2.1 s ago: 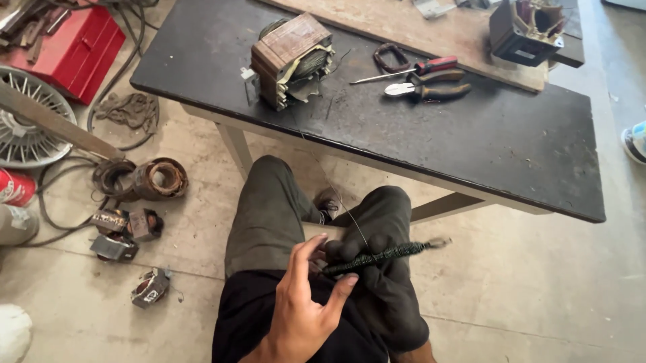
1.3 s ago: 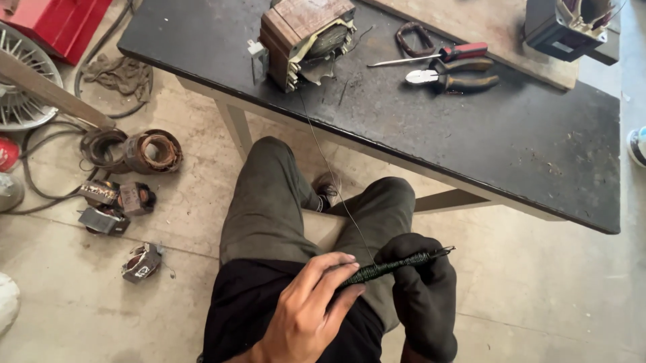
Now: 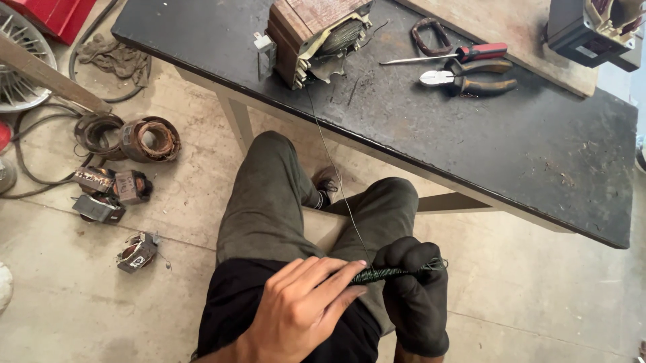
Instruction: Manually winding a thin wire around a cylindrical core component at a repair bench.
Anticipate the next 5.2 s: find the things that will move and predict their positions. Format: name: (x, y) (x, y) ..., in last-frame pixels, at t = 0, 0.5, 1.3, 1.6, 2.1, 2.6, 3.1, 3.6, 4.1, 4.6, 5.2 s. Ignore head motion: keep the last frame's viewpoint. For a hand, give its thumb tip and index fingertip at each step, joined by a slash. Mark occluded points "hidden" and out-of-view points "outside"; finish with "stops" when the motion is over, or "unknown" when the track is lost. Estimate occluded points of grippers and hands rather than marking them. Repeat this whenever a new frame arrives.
dark green wound wire bundle: (371, 275) (367, 269) (356, 256) (350, 255) (346, 249) (342, 240) (338, 235) (335, 226) (340, 226) (333, 217) (329, 202)
left hand: (364, 287)/(363, 264) (361, 279)/(358, 259) (341, 256)/(347, 253) (341, 265)/(341, 244) (339, 258)/(340, 237) (334, 245)/(335, 236) (336, 241)/(331, 223) (315, 226)/(326, 214) (336, 229)/(320, 190) (330, 217)/(325, 200) (311, 197)/(321, 190)
right hand: (404, 279)/(410, 272) (397, 268)/(400, 250) (381, 255)/(390, 249) (379, 253)/(384, 241) (372, 246)/(377, 226) (367, 236)/(373, 219) (370, 233)/(374, 214) (370, 228)/(371, 212) (372, 224)/(378, 205) (369, 221)/(377, 197) (353, 204)/(372, 177)

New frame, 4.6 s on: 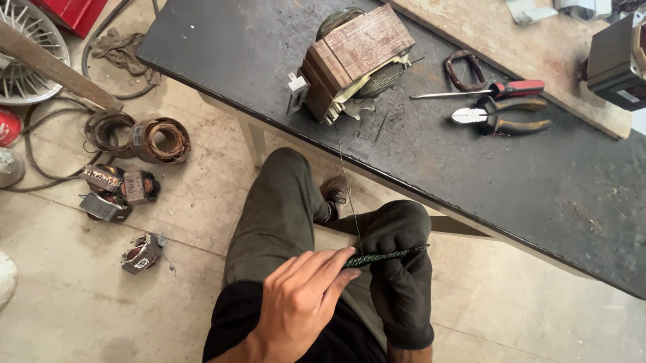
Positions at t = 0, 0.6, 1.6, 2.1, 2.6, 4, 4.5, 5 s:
dark green wound wire bundle: (357, 261) (357, 249) (349, 243) (348, 232) (346, 230) (347, 212) (347, 207) (344, 202)
left hand: (359, 271)/(355, 251) (340, 248)/(353, 244) (344, 241)/(343, 225) (334, 226)/(339, 220) (346, 229)/(341, 215) (344, 206)/(344, 191) (328, 195)/(340, 186) (345, 203)/(334, 179)
right hand: (392, 263)/(400, 237) (378, 247)/(398, 217) (377, 239)/(383, 222) (371, 231)/(384, 222) (372, 220)/(386, 214) (374, 209)/(382, 196) (377, 205)/(375, 188) (369, 193)/(373, 184)

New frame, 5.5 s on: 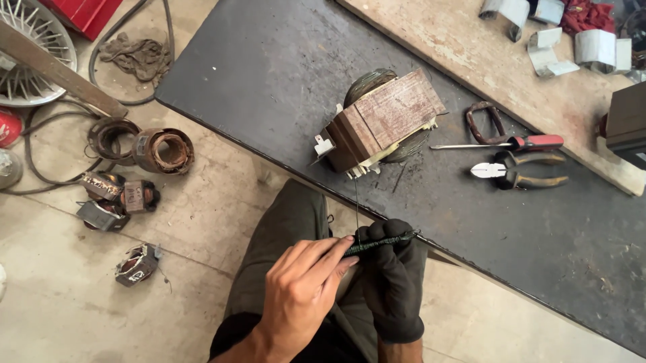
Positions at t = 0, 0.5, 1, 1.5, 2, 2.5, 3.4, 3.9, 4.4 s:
dark green wound wire bundle: (353, 249) (355, 248) (356, 242) (357, 233) (355, 228) (347, 219) (355, 210) stops
left hand: (354, 255)/(352, 239) (352, 251)/(354, 237) (358, 248)/(356, 230) (354, 236)/(363, 224) (350, 230)/(355, 224) (351, 236)/(348, 216) (353, 295)/(349, 276) (351, 278)/(339, 255) (326, 255)/(325, 253)
right hand: (383, 247)/(388, 233) (381, 240)/(386, 230) (383, 239)/(384, 226) (379, 234)/(385, 214) (375, 225)/(384, 202) (404, 252)/(389, 227) (394, 295)/(368, 274) (388, 260)/(363, 247) (346, 320)/(336, 289)

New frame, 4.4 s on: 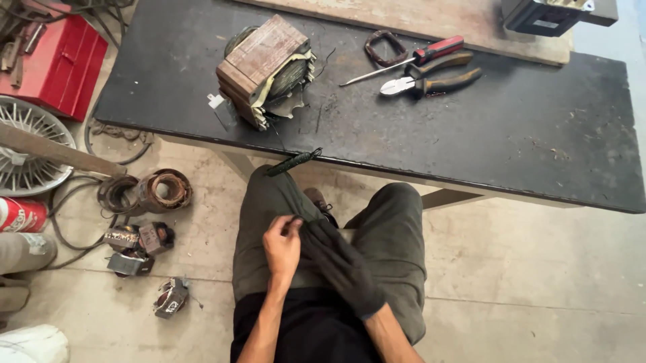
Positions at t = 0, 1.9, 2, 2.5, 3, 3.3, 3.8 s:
dark green wound wire bundle: (292, 162) (292, 162) (292, 162) (292, 162) (292, 162) (298, 167) (305, 172)
left hand: (300, 221)/(299, 220) outside outside (205, 238)/(255, 219) (277, 204)/(253, 184) (289, 191)/(281, 174) (297, 201)/(302, 182)
right hand: (319, 264)/(304, 241) (420, 290)/(406, 268) (463, 299)/(435, 264) (522, 267)/(480, 235) (331, 199)/(337, 179) (307, 170)/(312, 156) (301, 181)/(296, 158)

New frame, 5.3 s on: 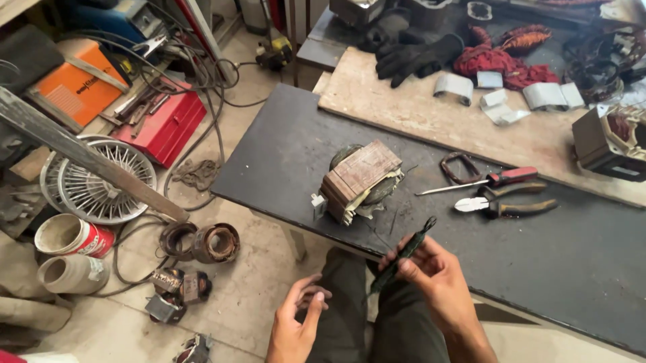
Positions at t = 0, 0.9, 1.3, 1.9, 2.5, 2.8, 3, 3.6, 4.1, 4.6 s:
dark green wound wire bundle: (401, 258) (377, 212) (373, 205) (399, 213) outside outside outside outside outside outside
left hand: (319, 294)/(321, 277) (288, 217)/(291, 201) (311, 179)/(321, 163) (342, 155)/(348, 130) (336, 246)/(334, 231) (361, 317)/(361, 299) (364, 254)/(354, 233) (404, 178)/(381, 152) (405, 176)/(381, 150) outside
right hand: (399, 263)/(399, 250) (377, 204)/(387, 200) (372, 202)/(383, 197) (402, 204)/(413, 203) outside outside outside outside outside outside

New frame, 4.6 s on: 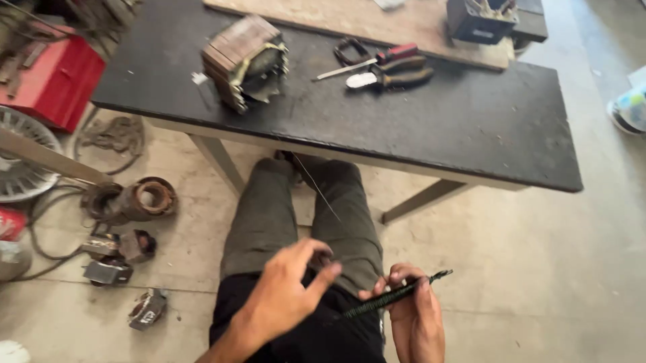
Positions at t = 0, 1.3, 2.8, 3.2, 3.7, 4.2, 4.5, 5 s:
dark green wound wire bundle: (389, 297) (378, 305) (365, 293) (365, 288) (363, 283) (356, 279) (350, 281) (345, 286)
left hand: (339, 268)/(332, 255) (368, 323)/(361, 301) (359, 309)/(352, 288) (357, 302)/(355, 279) (357, 296)/(355, 275) (349, 288)/(344, 271) (345, 292)/(337, 286) (343, 302)/(344, 277)
right hand: (423, 282)/(395, 281) (406, 292)/(399, 280) (388, 288)/(388, 271) (386, 283)/(394, 273) (387, 278)/(392, 256) (377, 272)/(382, 259) (369, 273)/(372, 258) (362, 274)/(362, 255)

